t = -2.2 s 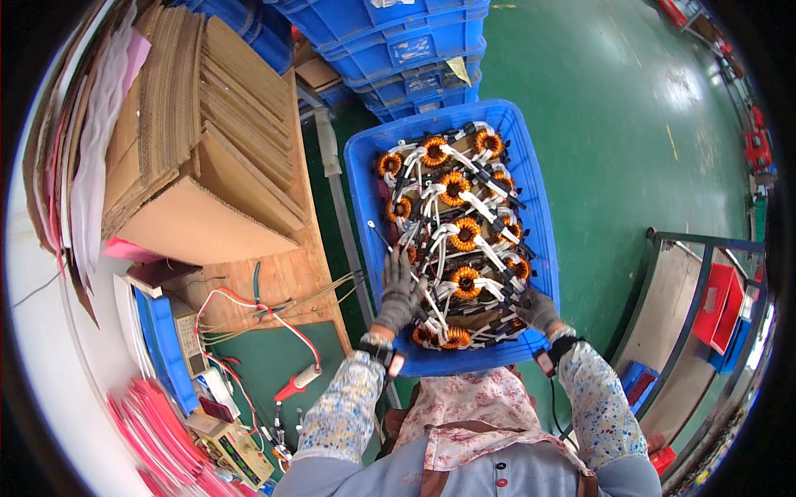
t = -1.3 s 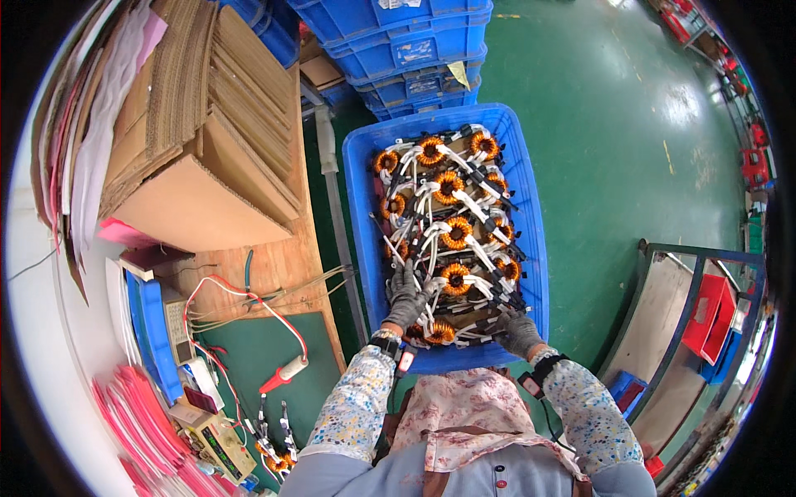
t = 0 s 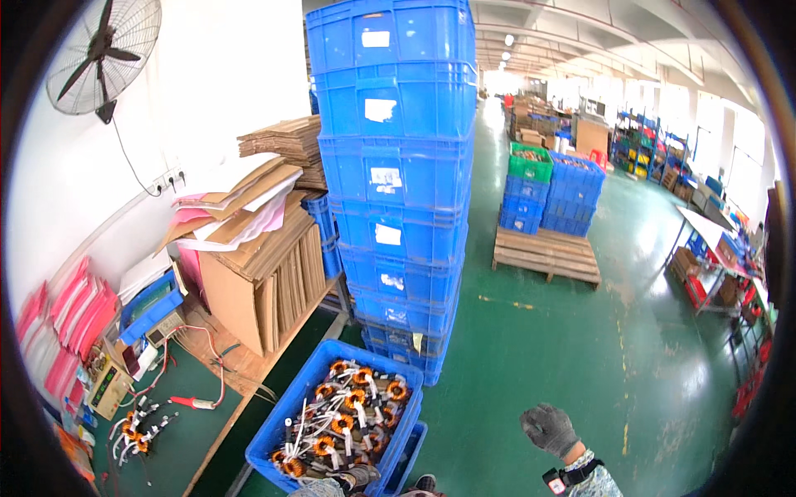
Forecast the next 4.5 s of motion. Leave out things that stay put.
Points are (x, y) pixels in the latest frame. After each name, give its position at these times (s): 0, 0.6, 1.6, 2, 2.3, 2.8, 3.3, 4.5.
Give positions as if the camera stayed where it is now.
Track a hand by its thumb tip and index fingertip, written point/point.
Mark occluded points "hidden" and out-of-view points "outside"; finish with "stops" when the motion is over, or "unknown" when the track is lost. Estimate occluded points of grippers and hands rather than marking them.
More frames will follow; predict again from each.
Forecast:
blue crate with pink foam liner: (391, 37) (391, 37) (337, 107) (346, 340) (362, 427) (382, 443) (345, 421) (299, 419)
left hand: (363, 478)/(368, 476) (368, 461)/(368, 450) (411, 424)/(383, 417) (445, 487)/outside outside outside outside outside
right hand: (525, 427)/(526, 419) (457, 63)/(489, 40) outside (406, 278)/(405, 208) (426, 431)/(422, 404) (481, 436)/(463, 424) (432, 423)/(419, 411) outside

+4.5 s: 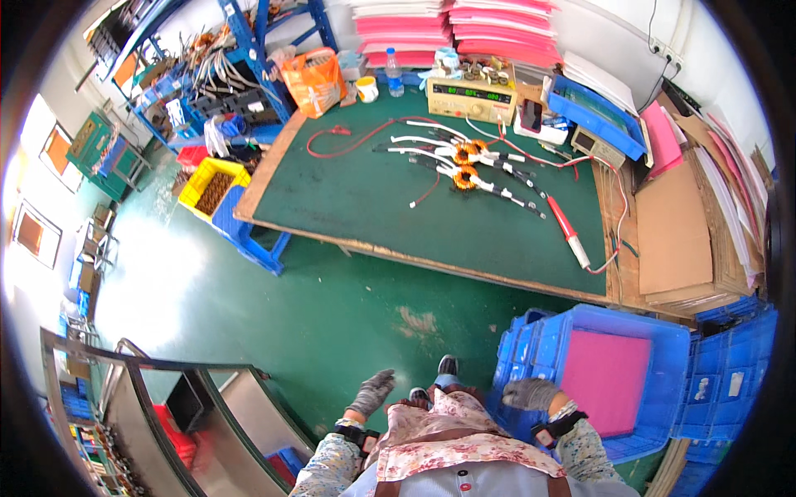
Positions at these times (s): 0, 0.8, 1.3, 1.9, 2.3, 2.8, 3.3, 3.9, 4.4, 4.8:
copper coil with white leads: (465, 178) (457, 191) (460, 219) (558, 133) (633, 184) (649, 350) (544, 334) hidden hidden hidden
copper coil with white leads: (463, 154) (463, 154) (463, 154) (463, 154) (463, 154) (463, 154) (463, 154) (451, 156) (452, 201) (465, 208)
left hand: (391, 384)/(390, 374) (426, 230)/(424, 208) (431, 223)/(442, 217) (520, 168)/(527, 178) (594, 201)/(604, 198) (560, 242)/(560, 243) (475, 195)/(471, 197) (444, 162)/(447, 145) (431, 209)/(435, 202) (433, 191)/(450, 180)
right hand: (504, 396)/(506, 392) (467, 213)/(474, 211) (466, 251)/(475, 246) (555, 158)/(561, 170) (575, 193)/(597, 194) (621, 346)/(655, 345) (530, 339)/(554, 338) (588, 352)/(600, 354) (491, 206)/(499, 190) (473, 232)/(488, 232)

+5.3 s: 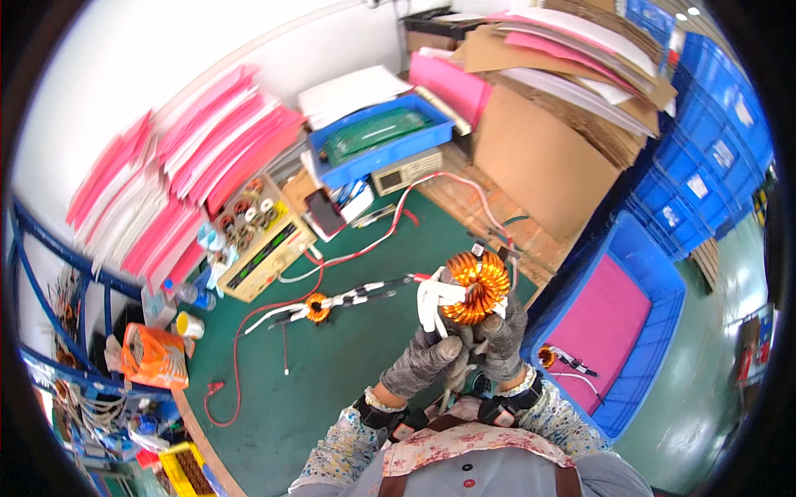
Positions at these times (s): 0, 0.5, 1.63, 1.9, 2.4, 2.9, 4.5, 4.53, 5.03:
copper coil with white leads: (475, 286) (664, 292) (575, 339) hidden hidden hidden (586, 306) stops
copper coil with white leads: (317, 307) (317, 307) (317, 307) (324, 314) (328, 340) (370, 364) (585, 291) (581, 293) (578, 290)
left hand: (447, 352)/(465, 341) (595, 361)/(611, 306) (361, 340)/(354, 326) (313, 328)/(306, 308) (328, 362)/(331, 360) (357, 399)/(348, 393) (507, 342)/(507, 332) (506, 344)/(507, 334) (516, 343)/(513, 338)
right hand: (492, 319)/(482, 276) (598, 328)/(612, 292) (569, 341)/(579, 321) (586, 318)/(598, 296) (390, 350)/(370, 335) (402, 373)/(411, 356) (583, 311)/(591, 288) (578, 313)/(587, 289) (569, 318)/(585, 291)

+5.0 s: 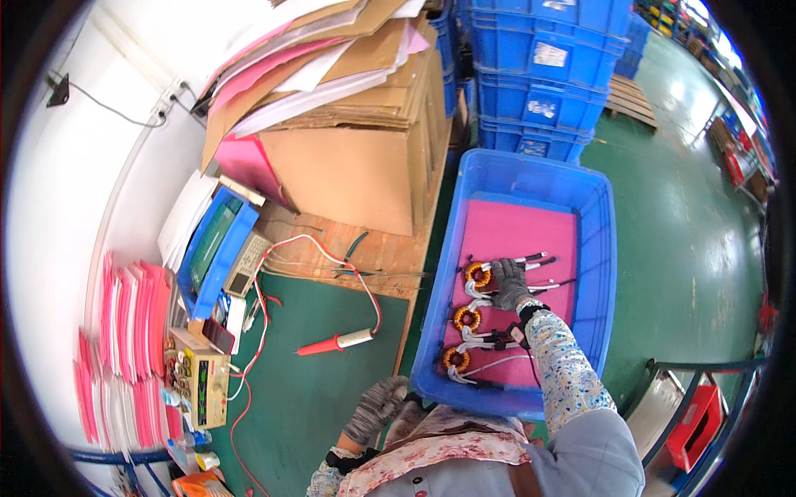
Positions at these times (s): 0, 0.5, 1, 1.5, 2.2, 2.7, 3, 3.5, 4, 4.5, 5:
copper coil with white leads: (478, 275) (475, 258) (475, 258) hidden hidden hidden hidden hidden hidden hidden hidden
left hand: (402, 393)/(404, 383) (421, 369)/(424, 361) (561, 417)/(564, 410) unknown
right hand: (493, 297)/(495, 260) (530, 387)/(534, 368) (527, 469)/(529, 464) (593, 487)/(596, 479) unknown

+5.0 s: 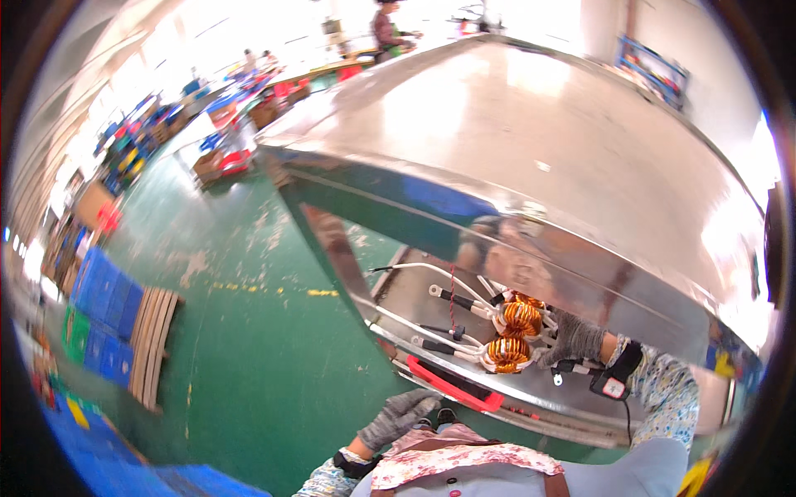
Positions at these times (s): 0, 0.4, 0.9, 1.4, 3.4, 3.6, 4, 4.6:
bunch of copper coils with white leads: hidden (549, 384) (570, 381) (541, 378) (568, 306) (611, 412) hidden hidden
copper coil with white leads: (491, 349) (524, 411) (531, 410) (505, 403) (522, 315) (570, 406) outside hidden
left hand: (431, 406)/(437, 399) (485, 417)/(498, 410) (509, 399)/(515, 388) (497, 368)/(501, 361) (517, 288)/(527, 282) (584, 366)/(593, 364) outside unknown

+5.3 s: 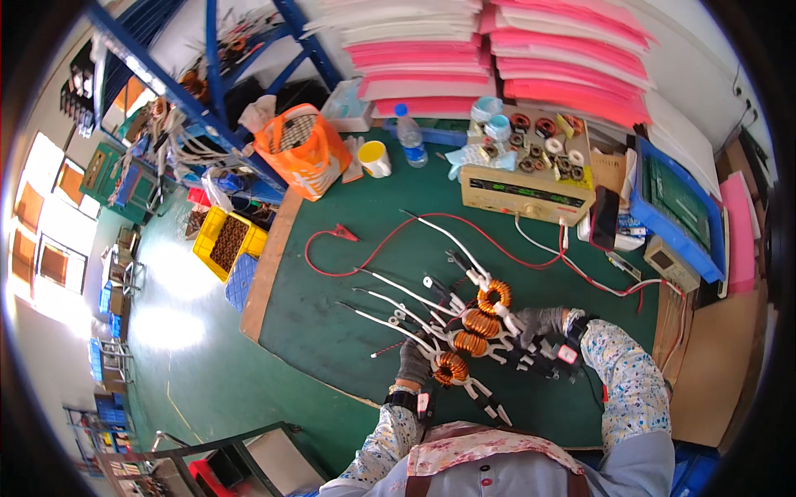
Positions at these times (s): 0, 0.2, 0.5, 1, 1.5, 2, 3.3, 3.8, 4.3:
bunch of copper coils with white leads: (481, 323) (503, 309) (502, 299) stops
copper coil with white leads: (450, 368) (447, 371) (447, 368) (440, 364) (448, 355) (468, 358) stops
red and white test probe: (612, 373) (612, 373) (612, 373) (612, 373) (612, 373) (612, 373) (411, 386) (419, 370) (427, 344)
red alligator clip with lead: (345, 232) (345, 232) (345, 232) (345, 232) (345, 232) (345, 232) (331, 241) (334, 290) hidden
left hand: (414, 335)/(423, 330) (419, 337)/(428, 333) (422, 334)/(433, 333) (412, 330)/(424, 333) (411, 323)/(423, 327) (394, 340)/(409, 343) (324, 254)/(327, 237) (324, 294)/(326, 285) (333, 270)/(345, 261)
right hand: (520, 344)/(515, 333) (534, 330)/(532, 314) (536, 331)/(534, 302) (462, 418)/(470, 403) (487, 405)/(489, 378) (538, 382)/(551, 359) (402, 423)/(419, 399) (404, 404)/(419, 384) (424, 384)/(436, 359)

